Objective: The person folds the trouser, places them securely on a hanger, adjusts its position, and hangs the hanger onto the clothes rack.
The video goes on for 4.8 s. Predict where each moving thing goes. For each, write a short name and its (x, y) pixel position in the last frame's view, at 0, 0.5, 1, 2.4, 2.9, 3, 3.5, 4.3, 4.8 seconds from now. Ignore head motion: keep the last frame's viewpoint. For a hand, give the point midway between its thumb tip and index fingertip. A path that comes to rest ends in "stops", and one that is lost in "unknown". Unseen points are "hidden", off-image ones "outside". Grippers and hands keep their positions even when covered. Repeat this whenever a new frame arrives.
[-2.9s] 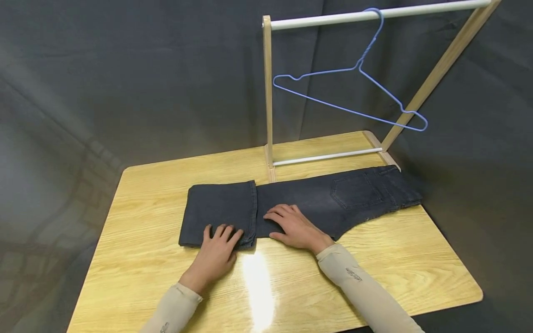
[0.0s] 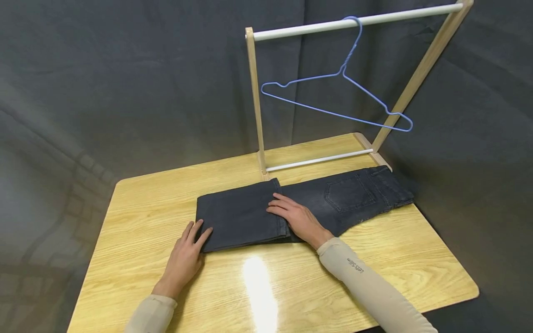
dark denim trousers: (301, 205) (300, 206) (292, 212) (286, 216) (288, 217) (289, 217) (277, 211) stops
left hand: (205, 242) (213, 239) (203, 247) (202, 248) (203, 241) (202, 236) (190, 225) (190, 242) (190, 242)

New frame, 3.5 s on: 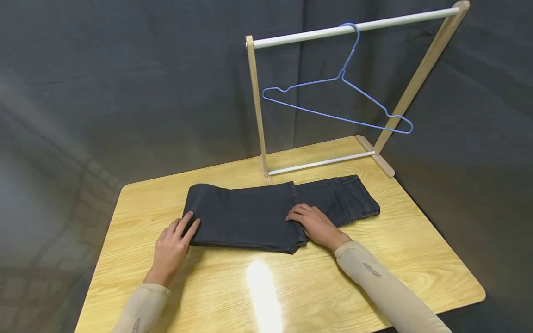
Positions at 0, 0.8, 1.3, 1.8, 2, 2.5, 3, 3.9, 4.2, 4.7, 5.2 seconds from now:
left hand: (193, 228) (194, 244) (194, 245) (198, 243) (200, 240) (204, 241) (199, 238) (189, 247) (196, 247) (198, 246) (193, 245)
right hand: (294, 222) (291, 217) (296, 214) (304, 210) (308, 207) (322, 213) (317, 217) (309, 211) (321, 203) (320, 197) (315, 203)

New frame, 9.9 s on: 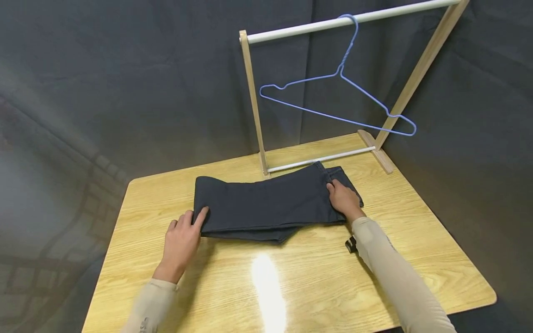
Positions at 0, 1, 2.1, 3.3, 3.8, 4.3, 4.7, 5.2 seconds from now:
dark denim trousers: hidden (269, 215) (254, 220) (260, 220) (261, 221) (284, 215) stops

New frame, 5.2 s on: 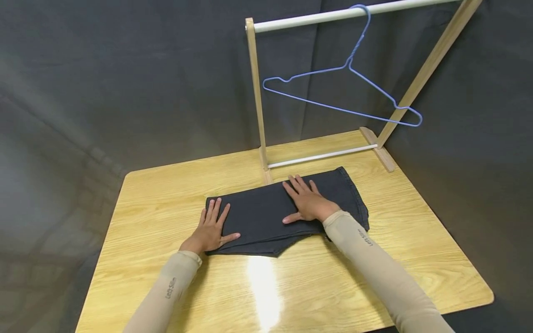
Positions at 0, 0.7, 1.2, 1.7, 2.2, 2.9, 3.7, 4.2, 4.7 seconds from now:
right hand: (287, 203) (274, 214) (313, 196) (323, 206) (307, 211) (288, 218) (279, 211) stops

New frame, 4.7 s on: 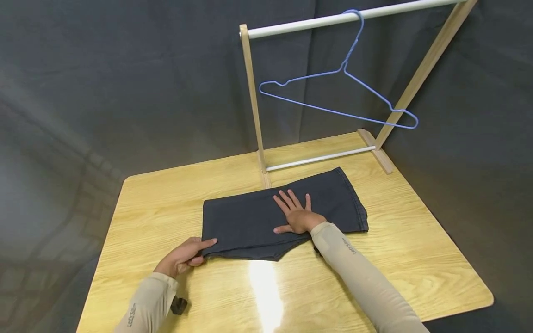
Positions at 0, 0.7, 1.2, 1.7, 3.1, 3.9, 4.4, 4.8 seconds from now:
left hand: (204, 249) (218, 253) (217, 252) (221, 251) (223, 234) (225, 230) (229, 226) (233, 225)
right hand: (275, 215) (280, 215) (319, 181) (325, 179) (338, 212) (335, 210) (288, 205) (281, 212)

